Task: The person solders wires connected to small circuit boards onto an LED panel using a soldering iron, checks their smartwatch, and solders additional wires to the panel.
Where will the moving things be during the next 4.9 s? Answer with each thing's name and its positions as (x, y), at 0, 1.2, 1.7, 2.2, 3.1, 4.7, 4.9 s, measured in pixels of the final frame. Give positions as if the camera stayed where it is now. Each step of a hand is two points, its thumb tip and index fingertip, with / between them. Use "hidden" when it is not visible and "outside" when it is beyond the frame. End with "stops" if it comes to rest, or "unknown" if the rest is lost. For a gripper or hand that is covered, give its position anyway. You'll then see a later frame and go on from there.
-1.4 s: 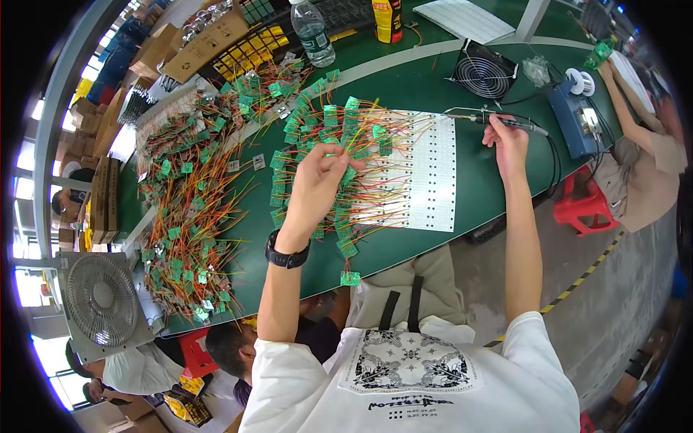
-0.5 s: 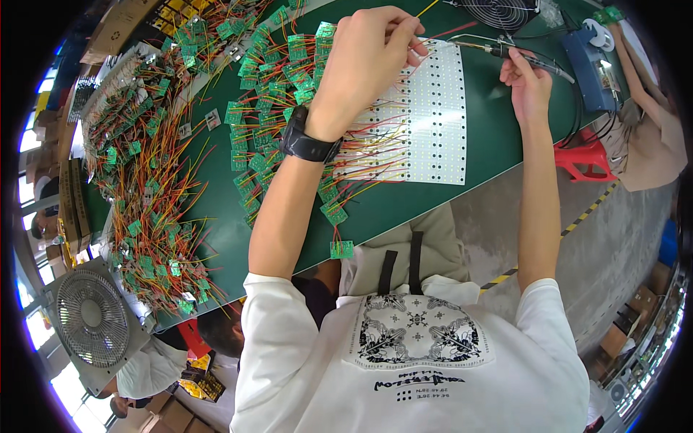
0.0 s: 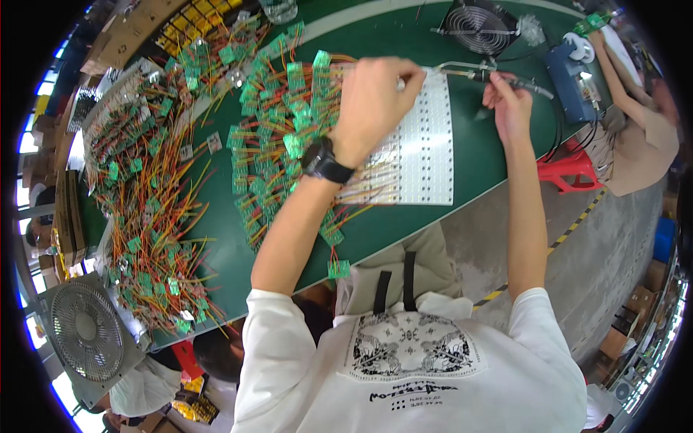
soldering iron: (504, 80) (491, 86) stops
left hand: (420, 73)/(416, 71) (406, 91)/(401, 89) (406, 90)/(401, 88) (405, 90)/(401, 89) (414, 92)/(407, 90) stops
right hand: (494, 76)/(490, 75) (482, 83)/(479, 80) unknown

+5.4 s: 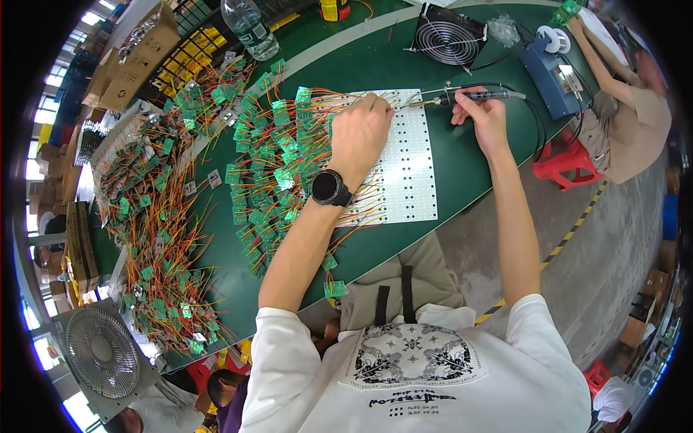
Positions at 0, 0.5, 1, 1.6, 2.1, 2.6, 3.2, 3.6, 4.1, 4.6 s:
small green circuit board with wires: (189, 188) (189, 188) (189, 188) (211, 182) (237, 176) (364, 134) hidden hidden hidden hidden
left hand: (390, 112)/(383, 113) (369, 104)/(363, 94) (200, 219)/(194, 206) (221, 167)/(205, 173) (219, 179)/(227, 168) (368, 102)/(373, 94) (385, 119)/(383, 116) (390, 131)/(387, 126) (387, 120)/(385, 118) (382, 123)/(379, 120)

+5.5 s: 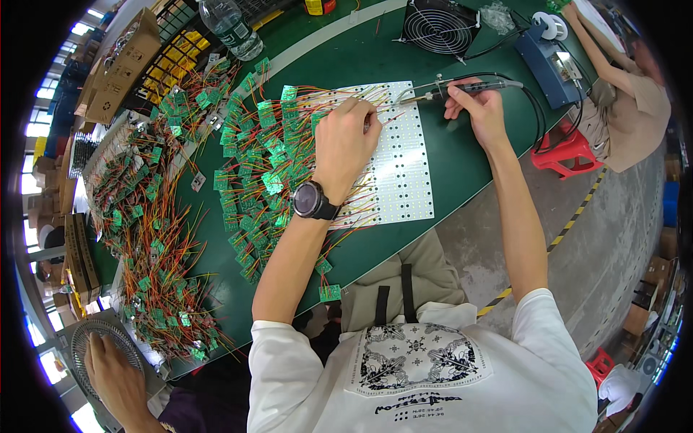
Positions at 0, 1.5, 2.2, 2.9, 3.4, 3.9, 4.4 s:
small green circuit board with wires: (198, 182) (198, 182) (198, 182) (198, 182) (196, 187) (225, 207) (275, 185)
left hand: (373, 117)/(370, 115) (377, 122)/(376, 118) (377, 122)/(375, 117) (205, 206)/(196, 203) (201, 181)/(189, 185) (211, 206)/(223, 195) (258, 159)/(264, 144)

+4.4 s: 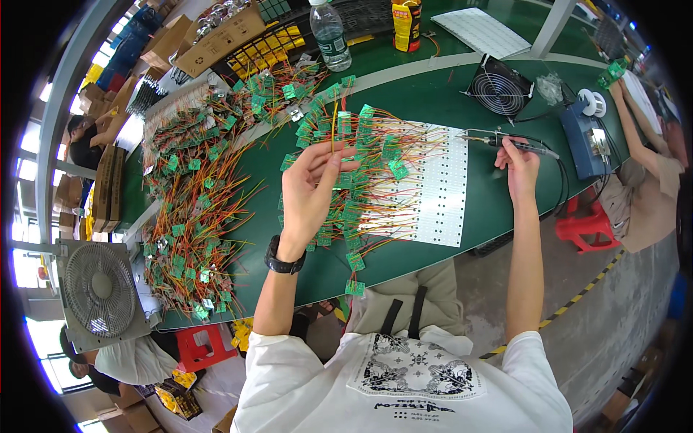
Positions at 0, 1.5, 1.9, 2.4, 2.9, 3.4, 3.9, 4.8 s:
soldering iron: (513, 144) (512, 158) (511, 160) (511, 160) (519, 154) (514, 158) stops
left hand: (336, 156)/(342, 146) (433, 159)/(430, 160) (434, 158)/(430, 159) (435, 158)/(430, 159) (449, 161)/(442, 161) (441, 161)/(437, 160) stops
right hand: (506, 141)/(503, 139) (506, 155)/(503, 151) (503, 157)/(501, 153) (503, 158)/(501, 152) (514, 152)/(509, 148) (508, 156)/(505, 152) stops

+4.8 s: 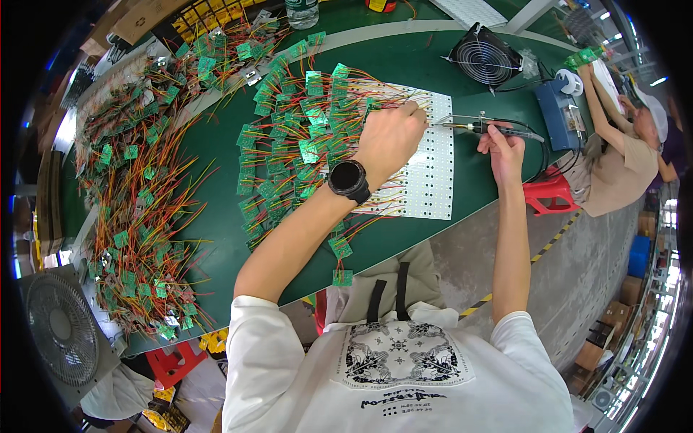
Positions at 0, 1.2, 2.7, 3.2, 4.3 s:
left hand: (422, 126)/(416, 126) (193, 201)/(189, 192) (363, 105)/(363, 93) (442, 121)/(442, 121) (417, 128)/(413, 126)

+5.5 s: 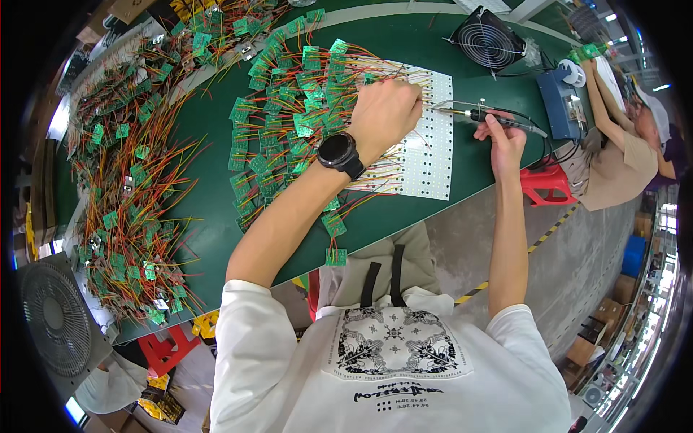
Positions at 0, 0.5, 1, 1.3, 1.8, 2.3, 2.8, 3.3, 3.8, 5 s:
soldering iron: (496, 119) (502, 118) (510, 115) (506, 116) (499, 122) (497, 123) (496, 122) (501, 121) (499, 115) (508, 137)
left hand: (415, 103)/(412, 102) (415, 102)/(412, 102) (432, 93)/(426, 100) (437, 99)/(430, 101) (423, 111)/(421, 108) (416, 111)/(415, 107) (417, 110)/(414, 107) (417, 110)/(414, 106) (449, 99)/(454, 76) (316, 296)/(318, 295)
right hand: (488, 118)/(485, 110) (495, 116)/(492, 109) (507, 111)/(501, 105) (502, 114)/(496, 109) (492, 119)/(488, 113) (488, 120)/(485, 113) (487, 120)/(484, 112) (495, 118)/(491, 111) (491, 111)/(488, 106) (501, 135)/(499, 129)

